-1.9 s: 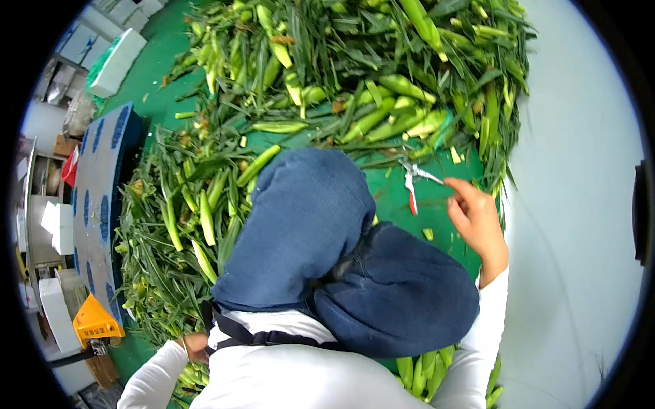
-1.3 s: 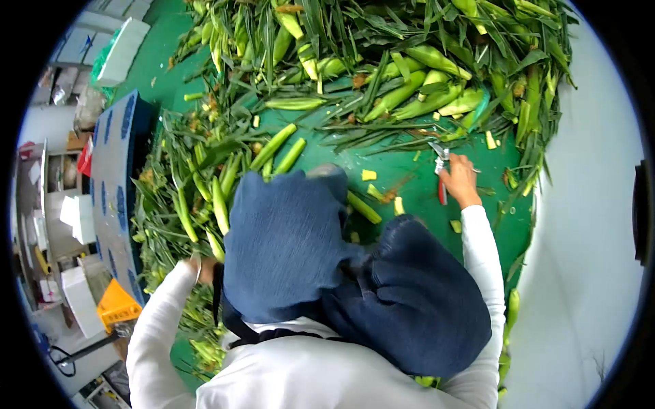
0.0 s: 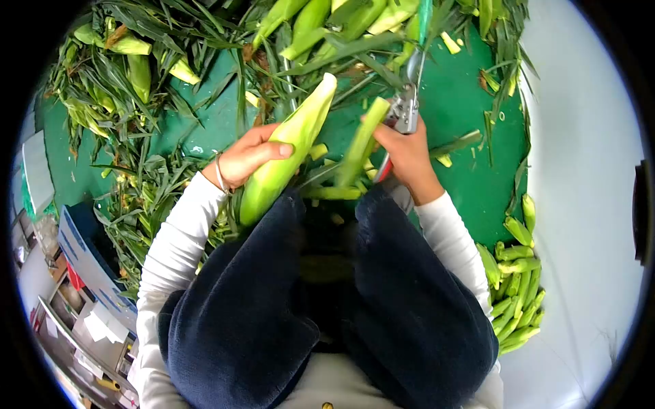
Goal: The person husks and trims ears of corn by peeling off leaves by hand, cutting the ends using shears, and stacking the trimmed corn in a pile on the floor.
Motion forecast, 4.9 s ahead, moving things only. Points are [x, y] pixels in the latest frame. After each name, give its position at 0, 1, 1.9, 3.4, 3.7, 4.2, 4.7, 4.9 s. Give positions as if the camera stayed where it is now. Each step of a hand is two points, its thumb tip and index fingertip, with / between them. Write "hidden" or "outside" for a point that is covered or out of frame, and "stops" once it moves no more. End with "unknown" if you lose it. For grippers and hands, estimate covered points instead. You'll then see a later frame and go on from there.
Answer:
red-handled pruning shears: [406, 115] [370, 134] [353, 130] [342, 105] [349, 134] [392, 98] [494, 240] [524, 308]
ear of corn in green husk: [287, 151] [279, 154] [278, 107] [296, 140] [278, 128] [273, 125] [497, 213] [537, 306]
left hand: [295, 154]/[303, 135] [264, 168]/[293, 129] [263, 146]/[260, 95] [306, 126]/[297, 115] [267, 97]/[300, 108] [250, 74]/[293, 95] [368, 106]/[392, 73] [321, 129]/[346, 102]
right hand: [372, 126]/[382, 104] [347, 137]/[343, 127] [343, 151]/[345, 100] [331, 110]/[347, 93] [338, 147]/[339, 110] [360, 89]/[367, 76] [499, 224]/[494, 217] [534, 310]/[530, 308]

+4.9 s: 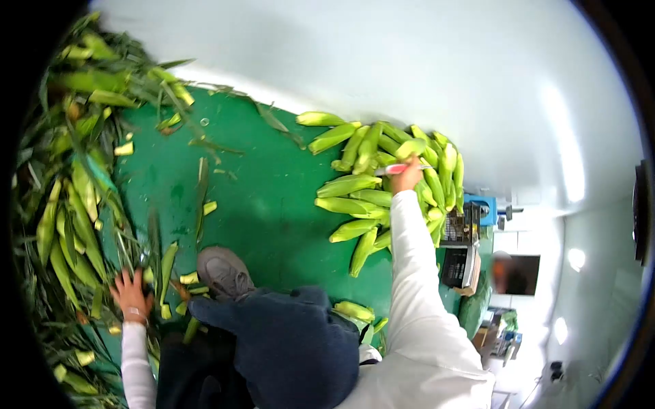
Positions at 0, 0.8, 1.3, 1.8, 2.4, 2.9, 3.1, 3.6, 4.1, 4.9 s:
red-handled pruning shears: [401, 169] [163, 261] [158, 284] [155, 322] [150, 329] [131, 326] [135, 334] [142, 329] [141, 349] [135, 319]
ear of corn in green husk: [47, 223] [47, 223] [84, 330] [129, 393] [124, 387] [111, 378] [102, 366] [113, 358] [128, 381] [119, 338]
left hand: [148, 300]/[135, 272] [98, 352]/[90, 349] [110, 350]/[103, 345] outside/[144, 401] [168, 408]/[147, 398] [120, 391]/[101, 388] [101, 363]/[102, 348] [137, 358]/[120, 351] [114, 364]/[133, 345] [104, 355]/[127, 364]
right hand: [412, 155]/[408, 159] [159, 276]/[157, 259] [163, 306]/[148, 285] [162, 333]/[149, 323] [159, 339]/[139, 329] [134, 345]/[127, 332] [145, 358]/[131, 338] [147, 335]/[131, 327] [146, 361]/[128, 346] [143, 336]/[116, 310]

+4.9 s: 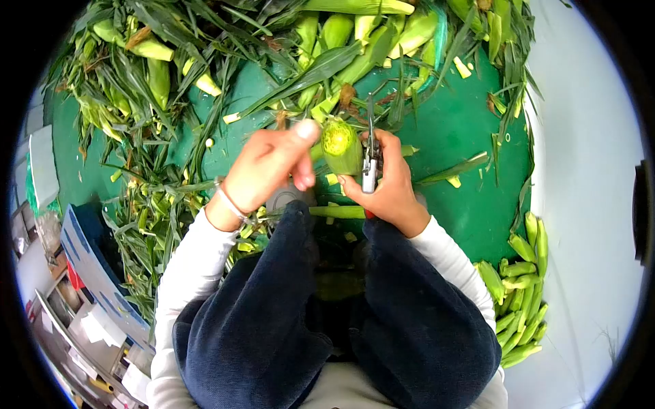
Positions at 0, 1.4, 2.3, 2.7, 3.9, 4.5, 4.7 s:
red-handled pruning shears: [370, 164] [452, 225] [440, 111] [473, 221] [371, 192] [379, 148] [386, 164]
ear of corn in green husk: [342, 148] [433, 213] [431, 114] [476, 200] hidden hidden hidden
ear of corn in green husk: hidden hidden [307, 160] [307, 160] [296, 174] [280, 188] [259, 169]
left hand: [317, 131]/[308, 170] [382, 165]/[413, 132] [183, 251]/[180, 240] [257, 168]/[255, 145] [266, 226]/[256, 177] [243, 229]/[260, 204] [235, 211]/[240, 176]
right hand: [344, 176]/[368, 133] [440, 233]/[463, 210] [442, 117]/[441, 108] [469, 214]/[482, 213] [366, 201]/[364, 183] [361, 157]/[364, 134] [371, 171]/[379, 135]

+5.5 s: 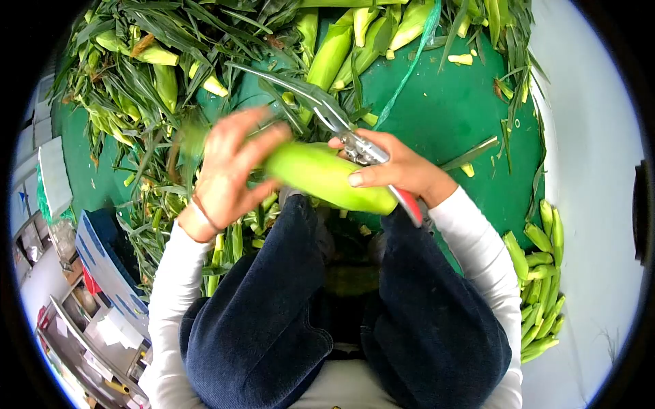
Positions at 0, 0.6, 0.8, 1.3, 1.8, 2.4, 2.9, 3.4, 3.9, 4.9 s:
red-handled pruning shears: [366, 153] [368, 151] [362, 155] [361, 169] [382, 124] [381, 156] [378, 190] [440, 172] [516, 304] [394, 144]
ear of corn in green husk: [322, 176] [313, 116] [317, 119] [293, 180] [312, 189] [347, 139] [346, 172] [417, 154] [532, 281] hidden
ear of corn in green husk: [329, 57] [329, 57] [329, 57] [329, 57] [329, 57] [329, 57] [329, 57] [329, 57] [328, 72] [287, 185]
left hand: [262, 174]/[263, 127] [314, 128]/[299, 124] [318, 139]/[296, 129] [313, 169]/[322, 159] [325, 139]/[339, 153] [298, 106]/[302, 151] [344, 168]/[338, 178] [303, 71]/[301, 56] [317, 111]/[303, 90] [265, 232]/[254, 181]
right hand: [352, 170]/[338, 143] [360, 164]/[356, 118] [356, 161]/[351, 128] [362, 175]/[359, 144] [363, 135]/[367, 114] [354, 173]/[377, 128] [353, 203]/[339, 154] [425, 187]/[442, 153] [518, 284]/[527, 283] [377, 135]/[368, 125]

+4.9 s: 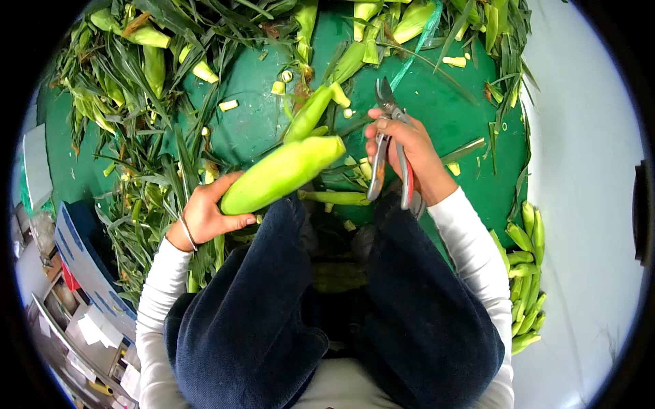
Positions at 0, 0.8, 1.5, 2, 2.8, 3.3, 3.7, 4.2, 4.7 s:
red-handled pruning shears: [391, 138] [359, 153] [358, 161] [350, 165] [369, 148] [367, 192] [380, 207] [358, 175] hidden
ear of corn in green husk: [278, 176] [276, 137] [288, 157] [302, 164] [332, 126] [332, 149] [349, 146] [194, 152] [176, 393]
left hand: [253, 224]/[243, 171] [289, 115]/[283, 116] [296, 160]/[298, 139] [285, 124]/[315, 119] [299, 97]/[300, 148] [347, 166]/[333, 179] [366, 208]/[352, 207] [178, 184]/[204, 191] [188, 397]/[189, 392]
right hand: [375, 128]/[365, 118] [344, 169]/[344, 131] [345, 172]/[337, 143] [335, 176]/[341, 124] [342, 159]/[372, 115] [334, 185]/[334, 130] [338, 195]/[339, 129] [336, 192]/[339, 157] [404, 82]/[407, 59]

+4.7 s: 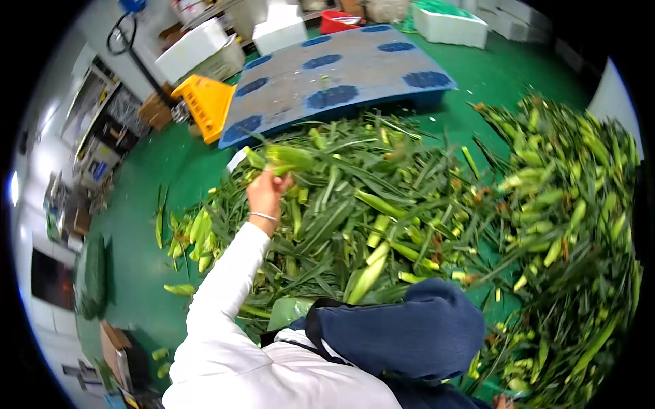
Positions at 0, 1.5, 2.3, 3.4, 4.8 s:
red-handled pruning shears: hidden [571, 385] [496, 370] [505, 339] [507, 332]
ear of corn in green husk: [594, 346] [594, 346] [501, 284] [484, 302] [496, 312]
left hand: [269, 169]/[278, 177] [541, 325]/[543, 326] [518, 294]/[518, 294] [511, 305]/[504, 307] [522, 317]/[524, 310]
right hand: [503, 391]/[510, 389] [569, 382]/[576, 384] [493, 362]/[504, 358] [501, 338]/[516, 329] [505, 321]/[516, 326]

